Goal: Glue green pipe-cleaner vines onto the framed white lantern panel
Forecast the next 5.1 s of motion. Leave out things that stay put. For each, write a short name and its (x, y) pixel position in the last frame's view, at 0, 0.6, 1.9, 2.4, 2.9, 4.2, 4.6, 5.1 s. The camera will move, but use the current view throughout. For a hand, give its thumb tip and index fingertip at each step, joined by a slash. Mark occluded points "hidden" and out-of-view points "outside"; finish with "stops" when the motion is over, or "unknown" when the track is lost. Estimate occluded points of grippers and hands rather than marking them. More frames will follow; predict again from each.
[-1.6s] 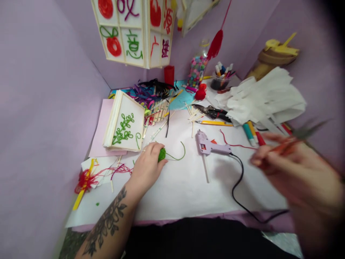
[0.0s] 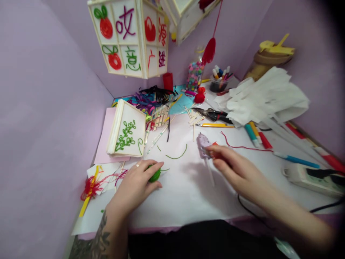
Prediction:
orange thread snips: (215, 147) hidden hidden (243, 147) stops
green yarn ball: (154, 174) (146, 176) stops
framed white panels with green vine: (128, 129) (128, 131) (105, 128) (149, 122) (168, 123) (172, 130) (170, 118) (169, 117)
lilac hot glue gun: (204, 146) (204, 146) (214, 137) (218, 146) (215, 145) hidden (233, 139) (230, 139)
left hand: (159, 181)/(163, 164) (133, 151)/(131, 149) (74, 155)/(80, 131) (130, 147)/(134, 130) (143, 147)/(150, 130) (147, 144)/(159, 130) (150, 144)/(159, 127) (150, 144)/(157, 128)
right hand: (212, 158)/(206, 152) (228, 144)/(226, 137) (222, 142)/(214, 135) (211, 162)/(208, 170) (205, 157)/(200, 148) unknown

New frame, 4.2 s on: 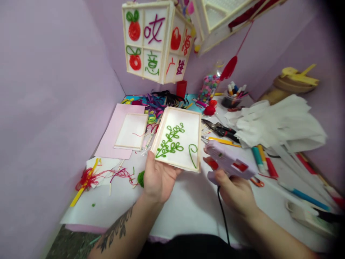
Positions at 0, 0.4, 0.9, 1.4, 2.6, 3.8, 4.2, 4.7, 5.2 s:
framed white panels with green vine: (178, 139) (179, 127) (178, 125) (176, 124) (173, 125) (174, 125) (173, 125) (173, 125) (171, 124)
lilac hot glue gun: hidden (239, 162) (235, 163) (225, 161) (211, 166) (213, 164) (214, 164) (216, 163) (219, 164)
left hand: (151, 148)/(165, 136) (154, 149)/(166, 134) (153, 149)/(164, 134) (155, 149)/(163, 136) stops

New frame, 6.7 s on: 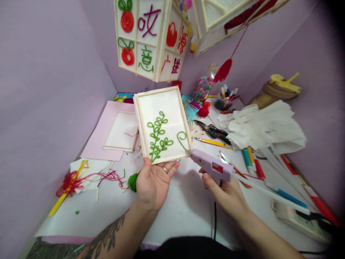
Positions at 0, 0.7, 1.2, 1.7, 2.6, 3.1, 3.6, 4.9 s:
short green yarn strand: hidden hidden hidden (174, 166) (189, 168) (229, 141) (207, 128) hidden
framed white panels with green vine: (163, 125) (166, 126) (167, 126) (158, 124) (161, 123) (164, 124) (169, 125) (178, 136)
lilac hot glue gun: (213, 165) (214, 166) (228, 174) (224, 167) (215, 182) stops
left hand: (147, 153)/(155, 141) (149, 153)/(159, 142) (149, 154)/(159, 142) (144, 150)/(156, 141) (145, 147)/(156, 140) (149, 149)/(159, 141) (149, 148)/(161, 144) (183, 170)/(171, 149)
right hand: (203, 173)/(201, 174) (204, 173)/(201, 174) (209, 178)/(205, 177) (228, 179)/(225, 163) (201, 162)/(200, 164) (227, 135)/(229, 130) (222, 128)/(220, 116) unknown

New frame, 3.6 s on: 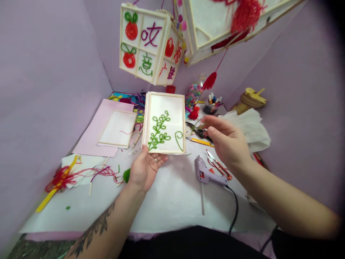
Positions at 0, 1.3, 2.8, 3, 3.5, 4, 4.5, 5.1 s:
short green yarn strand: (196, 125) hidden (158, 146) (159, 146) (160, 146) (159, 152) stops
framed white panels with green vine: (164, 123) (172, 132) (173, 136) stops
left hand: (146, 143)/(157, 140) (176, 161)/(166, 144) (176, 166)/(168, 146) stops

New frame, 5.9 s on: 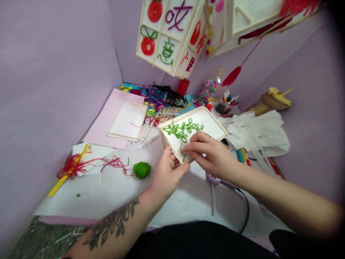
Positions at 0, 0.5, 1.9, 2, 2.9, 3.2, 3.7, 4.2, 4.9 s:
short green yarn strand: (181, 146) (181, 148) (180, 143) (180, 143) (186, 140) (187, 140) (185, 143) (181, 142) (179, 148)
right hand: (190, 151)/(183, 153) (190, 147)/(183, 149) (180, 117)/(175, 119) (176, 118)/(169, 118) (207, 147)/(203, 149) (208, 149)/(204, 152) (203, 155)/(199, 158) (185, 125)/(183, 129) (194, 156)/(192, 161)

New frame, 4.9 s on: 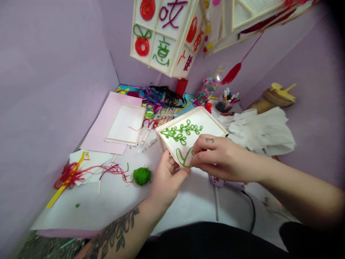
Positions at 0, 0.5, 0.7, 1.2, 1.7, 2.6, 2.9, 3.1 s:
right hand: (196, 163)/(193, 168) (200, 163)/(196, 166) (201, 166)/(193, 166) (196, 166)/(194, 165) (194, 163)/(192, 162) (252, 138)/(265, 142) (239, 148)/(247, 151) (239, 157)/(244, 159)

